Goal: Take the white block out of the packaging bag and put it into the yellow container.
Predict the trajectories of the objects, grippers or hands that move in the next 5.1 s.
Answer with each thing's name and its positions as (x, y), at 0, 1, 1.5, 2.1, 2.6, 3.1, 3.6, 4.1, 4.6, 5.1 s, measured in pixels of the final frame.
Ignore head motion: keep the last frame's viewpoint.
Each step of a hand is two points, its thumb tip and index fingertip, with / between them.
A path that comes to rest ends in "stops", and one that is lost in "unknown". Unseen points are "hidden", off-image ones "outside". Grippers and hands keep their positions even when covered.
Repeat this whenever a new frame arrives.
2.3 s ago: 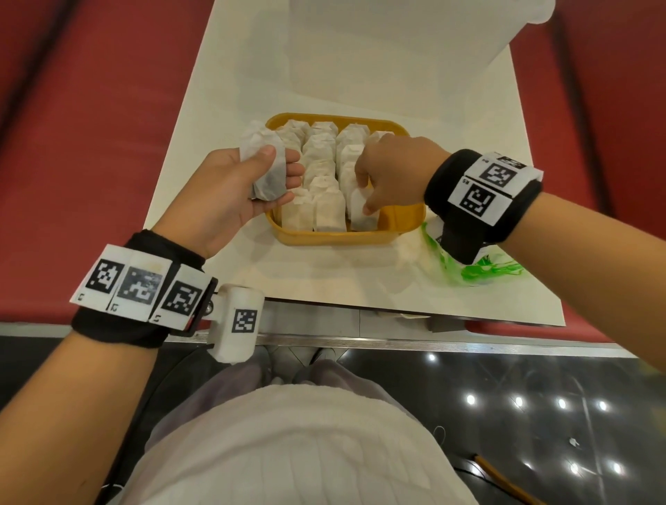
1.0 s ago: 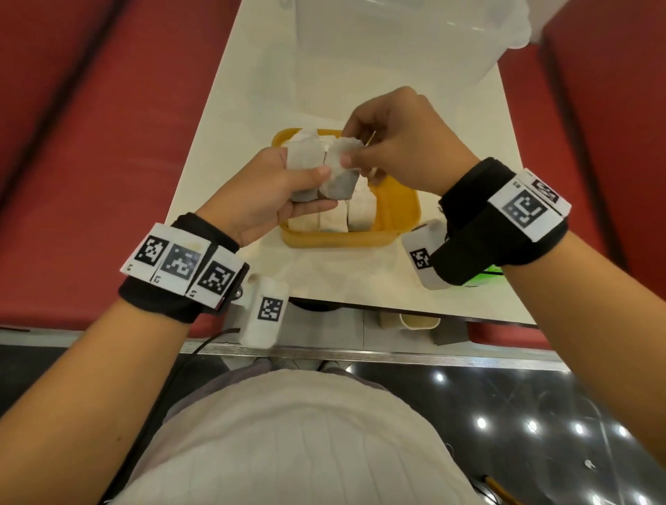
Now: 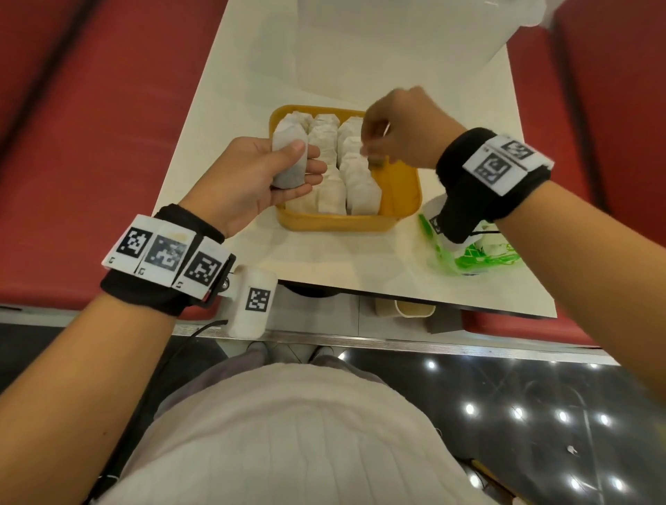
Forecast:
yellow container: (346, 173) (344, 170) (343, 170) (341, 173) (331, 168) stops
clear and green packaging bag: (471, 248) (471, 248) (471, 248) (471, 248) (488, 227) (485, 257) (478, 255) (482, 254) (484, 262) (484, 262)
white block: (376, 154) (380, 130) stops
white block: (288, 153) (382, 159) (376, 153) (380, 151) stops
bunch of white blocks: hidden hidden hidden hidden hidden hidden hidden (523, 235) (555, 231) (532, 239)
left hand: (301, 142)/(318, 154) (295, 177)/(283, 129) (287, 174)/(295, 138) (293, 170)/(275, 140) (471, 276)/(495, 258) (444, 254)/(462, 265) (458, 261)/(459, 276) (455, 252)/(476, 261) (544, 251)/(543, 212) (495, 250)/(503, 243)
right hand: (362, 146)/(368, 142) (400, 122)/(392, 130) (375, 180)/(389, 172) (397, 149)/(404, 147) (503, 239)/(491, 243) (495, 258)/(470, 247) (459, 249)/(457, 256) (521, 242)/(519, 235) (556, 238)/(556, 219) (575, 229)/(572, 229)

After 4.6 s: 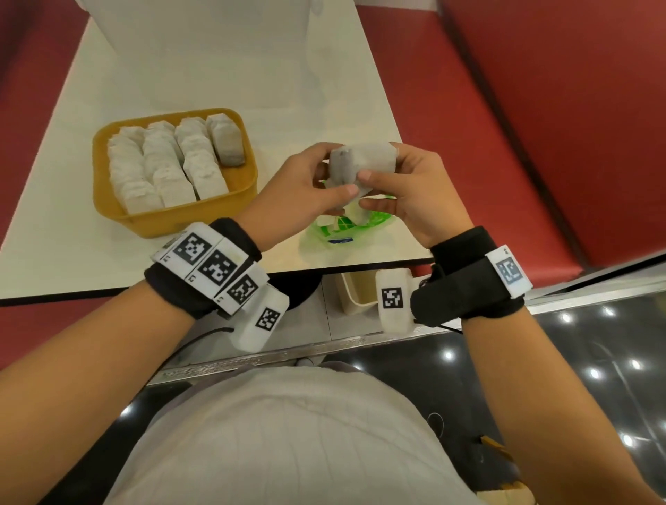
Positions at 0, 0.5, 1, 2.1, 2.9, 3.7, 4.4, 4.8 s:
clear and green packaging bag: (351, 222) (351, 222) (351, 222) (363, 190) (326, 182) stops
bunch of white blocks: (361, 167) (345, 180) (298, 192) (293, 188) (303, 183) (289, 172) (282, 165) (258, 172)
white block: hidden hidden hidden hidden (358, 184) (344, 169) (301, 104) (273, 149)
left hand: (355, 187)/(350, 153) (324, 201)/(324, 192) (284, 154)/(320, 179) (301, 191)/(316, 181) (308, 187)/(321, 175) (294, 177)/(307, 168) (278, 141)/(310, 145) (252, 137)/(279, 138)
right hand: (360, 172)/(358, 155) (374, 159)/(371, 160) (311, 181)/(310, 174) (348, 201)/(367, 175) (361, 181)/(365, 187) (342, 177)/(338, 159) (299, 98)/(290, 70) (267, 147)/(254, 141)

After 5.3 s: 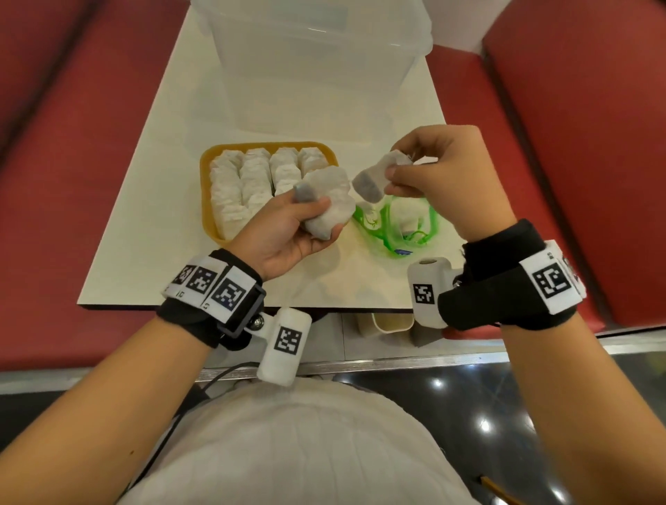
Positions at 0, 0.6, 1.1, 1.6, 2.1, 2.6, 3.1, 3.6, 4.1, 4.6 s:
bunch of white blocks: (325, 200) (291, 181) (209, 168) (199, 180) (249, 187) (254, 194) (248, 195) (225, 166) (237, 173) (250, 173)
white block: (379, 176) (309, 220) (325, 167) (316, 185) (301, 185) hidden hidden hidden hidden hidden
white block: hidden hidden hidden hidden (248, 167) (270, 192) (271, 192) (307, 175) (316, 191) (309, 189)
left hand: (329, 200)/(336, 185) (300, 199)/(310, 184) (209, 154)/(223, 153) (202, 171)/(214, 164) (252, 188)/(268, 176) (266, 206)/(275, 187) (254, 185)/(267, 183) (229, 163)/(234, 156) (231, 168)/(240, 166) (247, 160)/(255, 160)
right hand: (392, 173)/(390, 165) (308, 201)/(312, 200) (318, 159)/(317, 151) (314, 169)/(313, 164) (255, 153)/(263, 148) (275, 165)/(275, 171) (277, 169)/(280, 161) (315, 165)/(307, 155) (323, 168)/(312, 175) (247, 143)/(256, 141)

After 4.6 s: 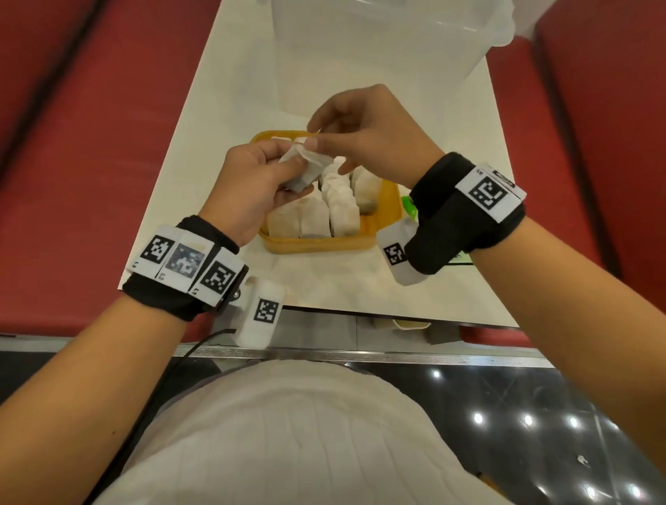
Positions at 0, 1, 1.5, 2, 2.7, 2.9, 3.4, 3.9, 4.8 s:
clear and green packaging bag: (410, 208) (410, 208) (410, 208) (410, 208) (526, 240) (530, 260) (524, 267) (542, 269) (504, 218)
bunch of white blocks: (304, 167) (367, 194) (367, 205) (364, 214) stops
white block: hidden hidden hidden hidden hidden (480, 246) hidden hidden (570, 219)
left hand: (304, 154)/(310, 153) (263, 194)/(273, 165) (261, 199)/(274, 169) (260, 207)/(280, 177) (477, 256)/(482, 224) (440, 253)/(458, 215) (447, 265)/(473, 213) (462, 274)/(496, 219) (444, 233)/(454, 176)
right hand: (310, 136)/(316, 133) (381, 170)/(370, 174) (380, 187)/(370, 186) (390, 225)/(373, 211) (465, 255)/(451, 251) (471, 272)/(458, 276) (470, 258)/(474, 234) (470, 243)/(464, 222) (548, 215)/(561, 205)

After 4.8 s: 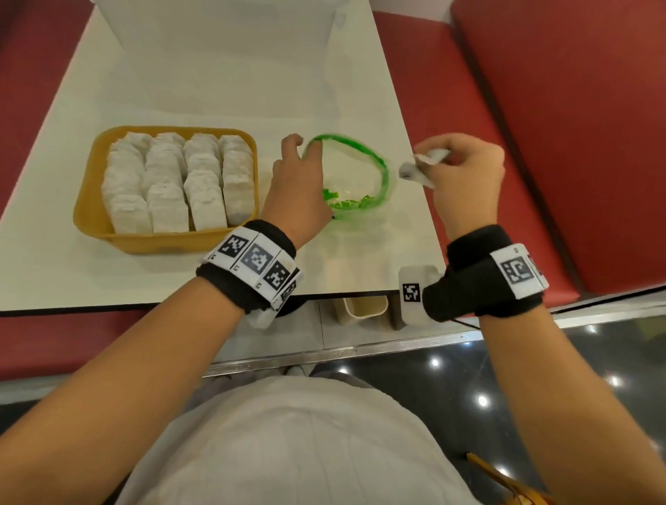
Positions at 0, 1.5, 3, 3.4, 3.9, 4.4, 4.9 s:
yellow container: (168, 188) (168, 188) (183, 187) stops
clear and green packaging bag: (350, 175) (293, 226) stops
white block: (421, 168) (178, 194) (228, 210) stops
left hand: (319, 204)/(318, 146) (167, 183)/(196, 177) (105, 206)/(73, 156) (103, 204)/(80, 162) (108, 208)/(97, 168) stops
right hand: (401, 167)/(411, 155) (178, 185)/(187, 172) (236, 202)/(240, 193) (249, 188)/(250, 192) (244, 193)/(249, 189) (192, 216)/(208, 174) (205, 203)/(207, 176)

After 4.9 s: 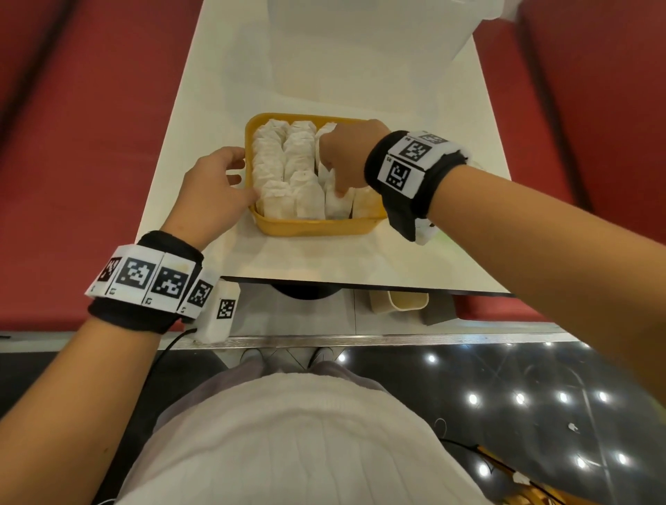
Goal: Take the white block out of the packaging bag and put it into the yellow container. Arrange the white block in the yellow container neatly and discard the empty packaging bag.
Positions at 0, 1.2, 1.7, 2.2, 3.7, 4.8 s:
white block: (338, 198) (318, 182) (338, 201) (333, 192) stops
white block: (367, 203) (367, 203) (367, 203) (367, 203) (364, 196) (352, 170)
left hand: (260, 190)/(249, 150) (261, 185)/(247, 150) (260, 188)/(248, 149) (260, 188)/(246, 147) (250, 175)/(260, 149) (248, 172)/(254, 147)
right hand: (336, 191)/(333, 165) (321, 166)/(322, 162) (342, 198)/(336, 190) (353, 143)/(359, 128) (374, 182)/(371, 172) (357, 159)/(353, 160)

